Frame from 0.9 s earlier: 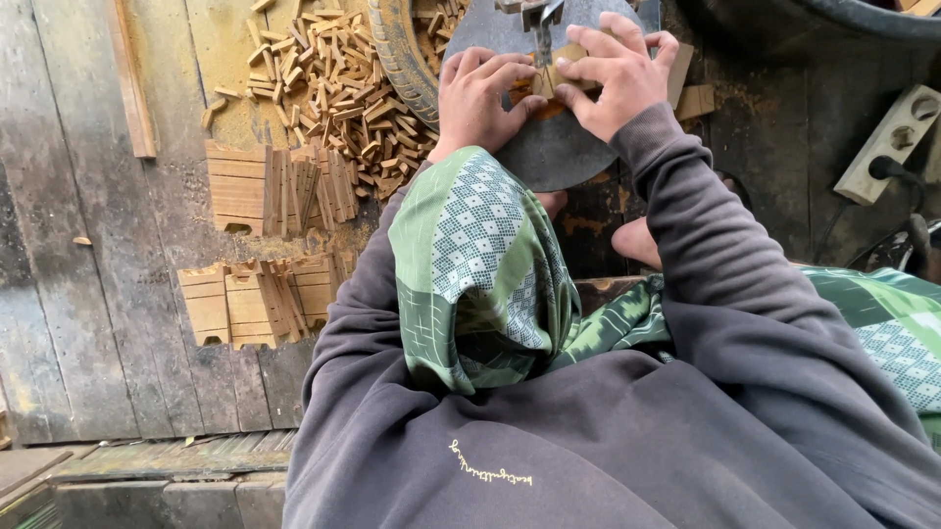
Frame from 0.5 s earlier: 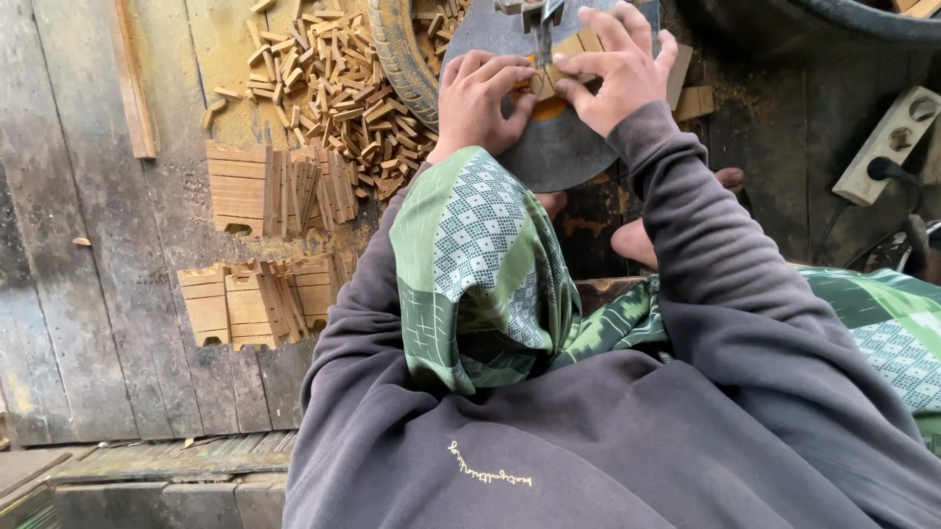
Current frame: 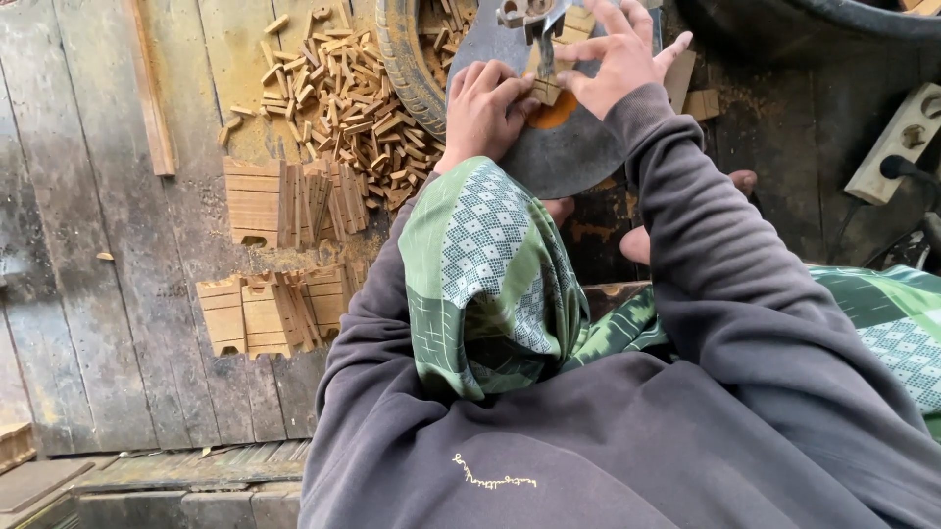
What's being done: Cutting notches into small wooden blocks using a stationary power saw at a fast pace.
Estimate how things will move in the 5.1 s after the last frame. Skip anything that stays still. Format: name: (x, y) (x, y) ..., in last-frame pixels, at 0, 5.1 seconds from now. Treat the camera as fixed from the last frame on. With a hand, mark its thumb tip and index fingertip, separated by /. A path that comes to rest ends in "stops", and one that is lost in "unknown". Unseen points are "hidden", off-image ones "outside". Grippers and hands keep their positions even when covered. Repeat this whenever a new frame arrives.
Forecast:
grooved wooden block: (559, 59) (339, 321)
left hand: (538, 98)/(530, 85) (359, 327)/(324, 326)
right hand: (559, 77)/(555, 68) (678, 181)/(671, 178)

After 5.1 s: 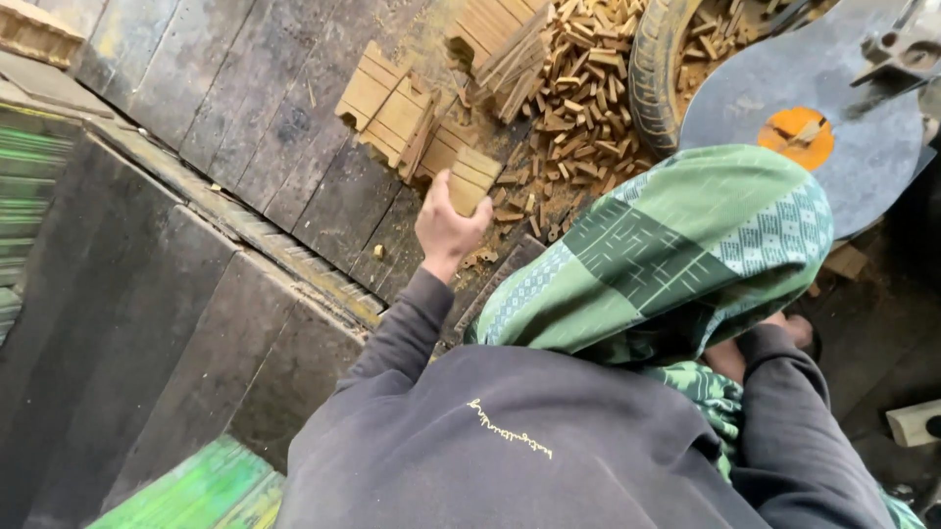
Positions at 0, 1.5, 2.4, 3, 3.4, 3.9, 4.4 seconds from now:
grooved wooden block: hidden (865, 224) (790, 192) (790, 183) (788, 178) stops
left hand: (487, 197)/(454, 173) (796, 129)/(833, 146) (757, 188)/(802, 145) (768, 176)/(795, 151) stops
right hand: (789, 304)/(779, 299) (917, 219)/outside (756, 210)/(800, 189) (759, 195)/(801, 180) (757, 190)/(799, 177) (761, 188)/(799, 174) (765, 186)/(800, 172)

